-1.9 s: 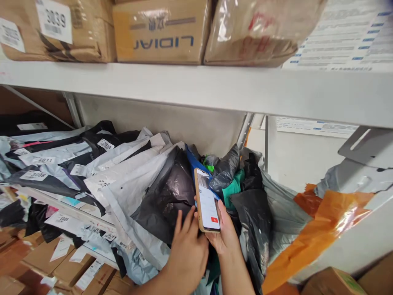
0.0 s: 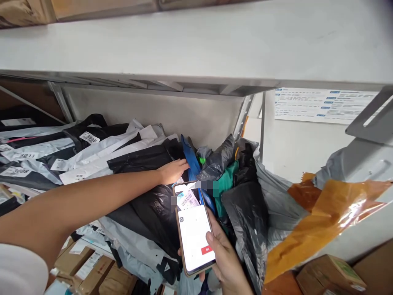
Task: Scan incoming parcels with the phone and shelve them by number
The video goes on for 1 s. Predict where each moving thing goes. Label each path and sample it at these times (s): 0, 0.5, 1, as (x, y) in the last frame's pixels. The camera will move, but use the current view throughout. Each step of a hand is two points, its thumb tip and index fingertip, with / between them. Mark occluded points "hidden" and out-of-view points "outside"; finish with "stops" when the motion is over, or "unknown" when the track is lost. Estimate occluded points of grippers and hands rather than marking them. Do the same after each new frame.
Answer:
right hand: (202, 228)/(196, 205) (203, 229)/(195, 206) (196, 253)/(192, 206)

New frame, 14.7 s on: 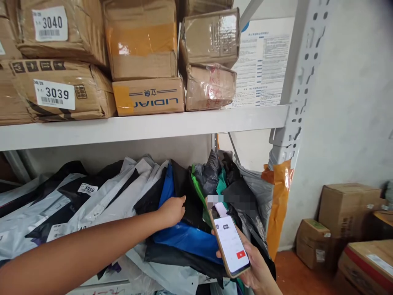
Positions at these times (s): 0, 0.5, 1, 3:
smartphone in tan case: (228, 239) (235, 242) (214, 261) (201, 238)
small black mailer bag: (189, 201) (179, 188) stops
bright green mailer bag: (198, 187) (203, 197) (202, 195) (201, 169)
left hand: (182, 207)/(184, 196) (210, 173)/(207, 172) (196, 174)/(204, 181) (214, 191)/(215, 188)
right hand: (242, 240)/(224, 220) (254, 251)/(230, 232) (240, 290)/(211, 247) (205, 234)/(201, 224)

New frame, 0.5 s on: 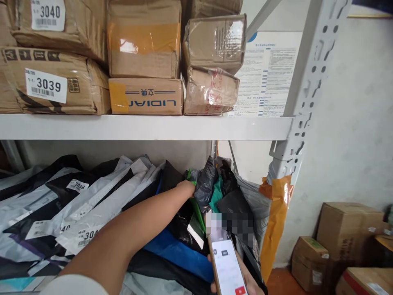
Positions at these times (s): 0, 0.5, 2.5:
smartphone in tan case: (226, 259) (202, 278) (191, 251)
bright green mailer bag: (196, 205) (195, 203) (198, 175)
left hand: (207, 180)/(204, 179) (192, 180)/(200, 188) (209, 199)/(210, 196)
right hand: (246, 273)/(222, 247) outside/(200, 262) (195, 248)/(192, 235)

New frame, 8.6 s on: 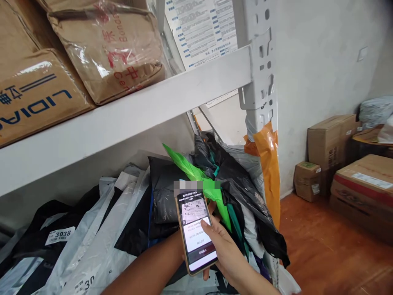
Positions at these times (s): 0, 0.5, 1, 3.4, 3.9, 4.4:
smartphone in tan case: (196, 231) (193, 237) (188, 257) hidden (219, 256) (204, 237)
bright green mailer bag: (200, 179) (199, 181) (201, 184) (182, 207) (171, 193) hidden
right hand: (199, 219)/(189, 208) (198, 260)/(190, 209) (194, 290)/(181, 230) unknown

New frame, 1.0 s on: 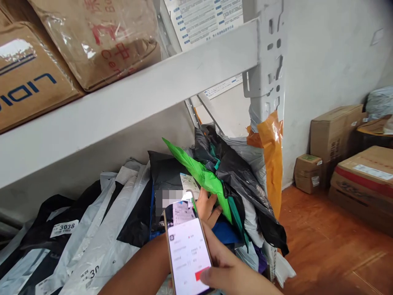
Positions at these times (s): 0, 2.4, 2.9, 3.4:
smartphone in tan case: (189, 248) hidden (219, 247) (205, 228)
bright green mailer bag: (201, 177) (183, 200) (171, 187) hidden
left hand: (221, 206)/(223, 197) (163, 185)/(167, 182) (186, 208)/(190, 202) unknown

